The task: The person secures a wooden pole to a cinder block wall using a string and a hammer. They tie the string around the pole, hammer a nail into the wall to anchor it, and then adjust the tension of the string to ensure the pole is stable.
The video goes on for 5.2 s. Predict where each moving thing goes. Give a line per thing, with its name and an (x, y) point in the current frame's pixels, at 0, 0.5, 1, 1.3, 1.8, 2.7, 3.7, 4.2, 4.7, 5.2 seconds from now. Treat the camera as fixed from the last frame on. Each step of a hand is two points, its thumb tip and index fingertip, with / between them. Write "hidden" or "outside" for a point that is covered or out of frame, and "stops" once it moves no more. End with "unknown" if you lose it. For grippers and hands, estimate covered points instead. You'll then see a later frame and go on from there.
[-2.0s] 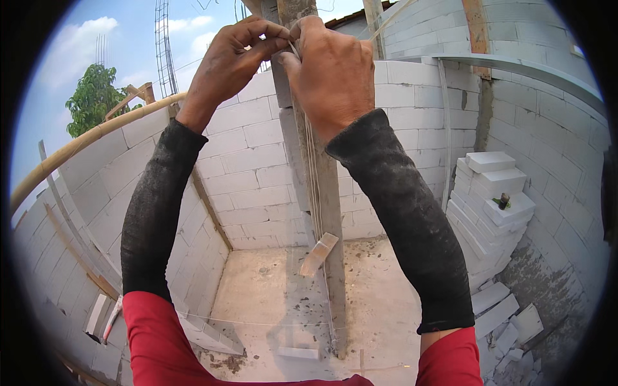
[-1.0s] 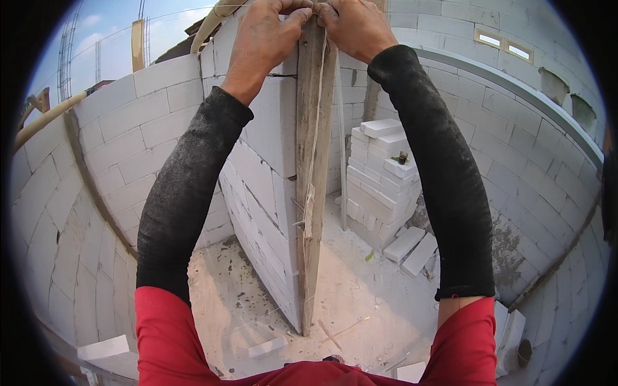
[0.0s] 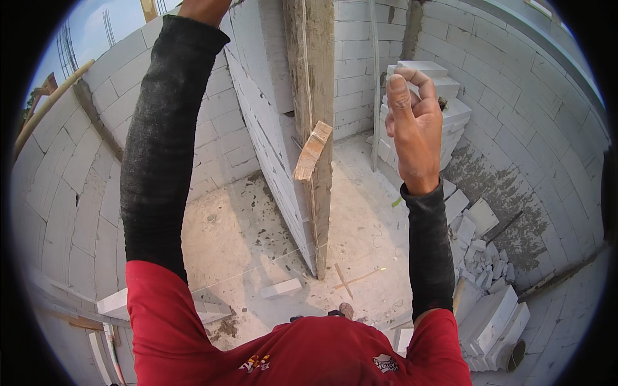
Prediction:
white string: (306, 68) outside outside outside outside outside (314, 1) (357, 5) outside outside
right hand: (391, 82)/(396, 77) (362, 270)/(361, 269) (364, 258)/(362, 259) (361, 262)/(362, 265) (358, 265)/(360, 269) (371, 260)/(372, 265) outside unknown

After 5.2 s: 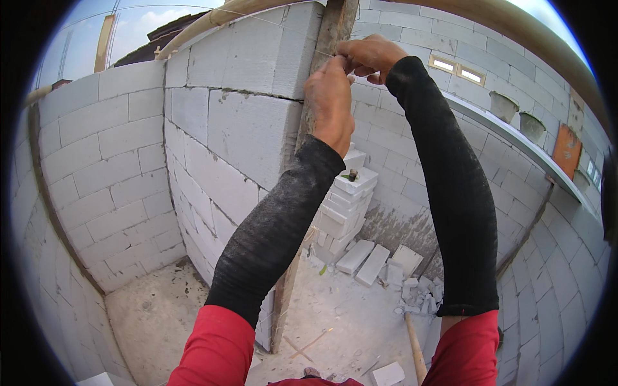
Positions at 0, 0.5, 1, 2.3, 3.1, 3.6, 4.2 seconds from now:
white string: (348, 75) (332, 97) (309, 81) (321, 132) (320, 121) (332, 88) (312, 83)
left hand: (339, 60)/(351, 60) (327, 57)/(333, 64) (307, 42)/(310, 50) (332, 47)/(334, 52) (329, 46)/(336, 50) (327, 51)/(332, 59) (300, 25)/(294, 30)
right hand: (339, 47)/(345, 64) (350, 47)/(347, 57) (343, 45)/(336, 52) (348, 60)/(339, 66) (341, 41)/(345, 53) (346, 47)/(343, 57) (352, 46)/(351, 54)

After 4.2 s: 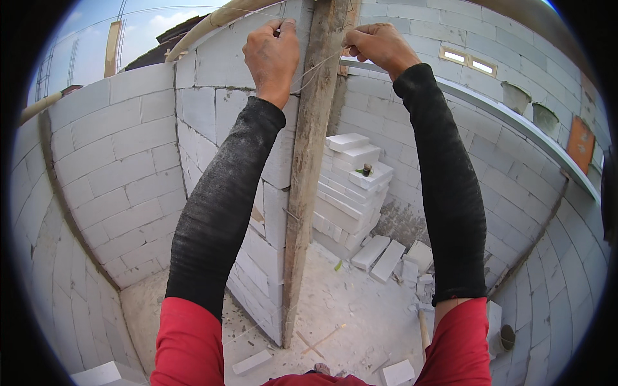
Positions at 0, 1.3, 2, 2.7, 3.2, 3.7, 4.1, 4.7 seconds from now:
white string: (309, 77) (309, 76) (308, 88) (331, 63) (360, 60) (367, 53) (379, 48) (384, 55)
left hand: (292, 22)/(288, 27) (296, 22)/(283, 28) (301, 24)/(302, 33) (316, 31)/(321, 30) (341, 40)/(352, 35) (348, 37)/(356, 36) (347, 35)/(365, 35) (335, 41)/(365, 38)
right hand: (347, 38)/(348, 46) (326, 28)/(329, 28) (320, 28)/(325, 29) (328, 30)/(337, 35) (346, 34)/(358, 34) (351, 22)/(374, 24) (350, 41)/(372, 30) (365, 42)/(377, 43)

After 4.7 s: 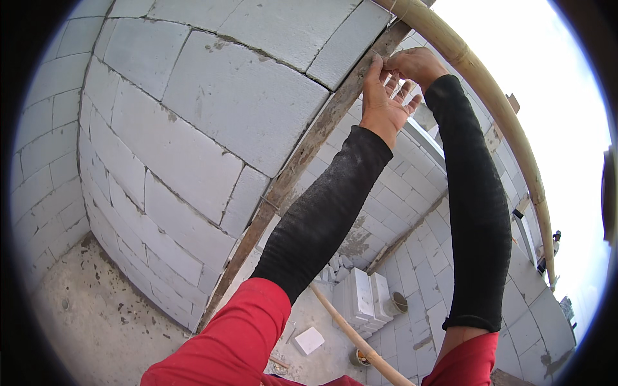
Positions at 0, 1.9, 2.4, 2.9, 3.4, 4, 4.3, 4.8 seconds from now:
white string: (398, 87) (396, 84) (390, 86) (398, 103) (367, 104) (330, 104) (309, 112) (294, 123)
left hand: (377, 59)/(391, 65) (384, 58)/(389, 60) (387, 57)/(387, 57) (381, 59)/(386, 63) (390, 157)/(387, 127) (381, 62)/(386, 48) (365, 33)/(328, 2) outside
right hand: (386, 66)/(389, 69) (393, 62)/(388, 74) (392, 71)/(395, 59) (396, 62)/(397, 66) (385, 64)/(376, 69) (374, 50)/(361, 58) (368, 54)/(367, 55) (349, 66)/(360, 63)

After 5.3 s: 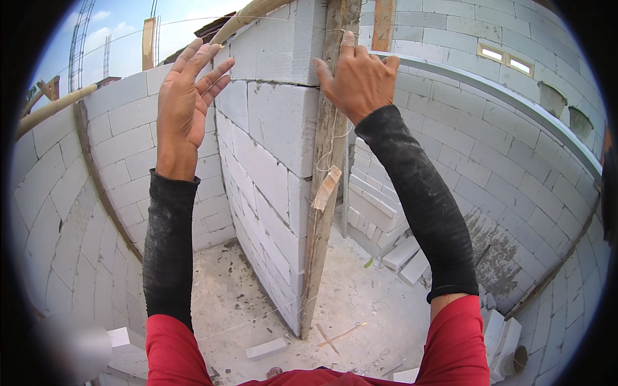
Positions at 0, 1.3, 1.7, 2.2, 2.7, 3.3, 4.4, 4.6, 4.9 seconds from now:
white string: (331, 135) (321, 141) (321, 141) (316, 156) (301, 170) (313, 152) (338, 130) (328, 112) (340, 117)
small wooden block: (327, 187) (327, 187) (368, 222) (337, 218) (335, 233) (323, 220) (286, 223) (281, 212) (297, 220)
left hand: (205, 52)/(201, 45) (321, 212)/(306, 197) (308, 226)/(306, 215) (288, 212)/(286, 205) (279, 219)/(282, 208) (276, 204)/(285, 191) (279, 180)/(276, 173) (283, 177)/(286, 170) (290, 182)/(299, 175)
right hand: (320, 65)/(351, 40) (346, 274)/(343, 271) (352, 238)/(353, 220) (338, 170)/(328, 172) (327, 181)/(312, 183) (308, 178)/(300, 190) (335, 176)/(333, 175) (332, 169)/(328, 167) (340, 170)/(333, 170)

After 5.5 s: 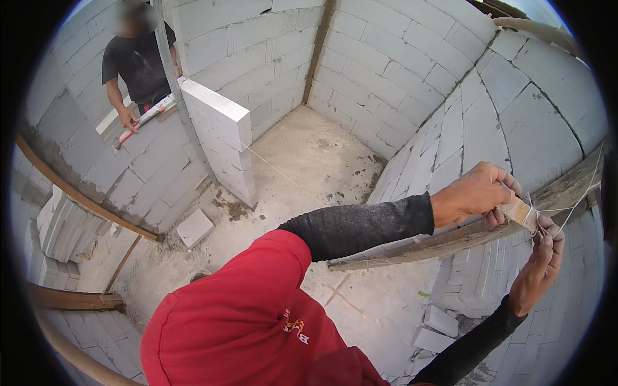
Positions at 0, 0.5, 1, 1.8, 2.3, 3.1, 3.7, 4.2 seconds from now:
white string: (565, 214) (538, 213) (551, 225) (534, 181) (551, 163) (538, 211) (548, 213) (561, 201)
small wooden block: (519, 211) (499, 179) (481, 164) hidden hidden hidden hidden hidden
left hand: (505, 187)/(509, 189) (493, 166)/(493, 161) (473, 165)/(477, 164) (592, 150)/(588, 154) (583, 110)/(579, 117) unknown
right hand: (544, 224)/(537, 215) (565, 219)/(561, 214) (587, 212)/(584, 209) (602, 210)/(586, 197) unknown

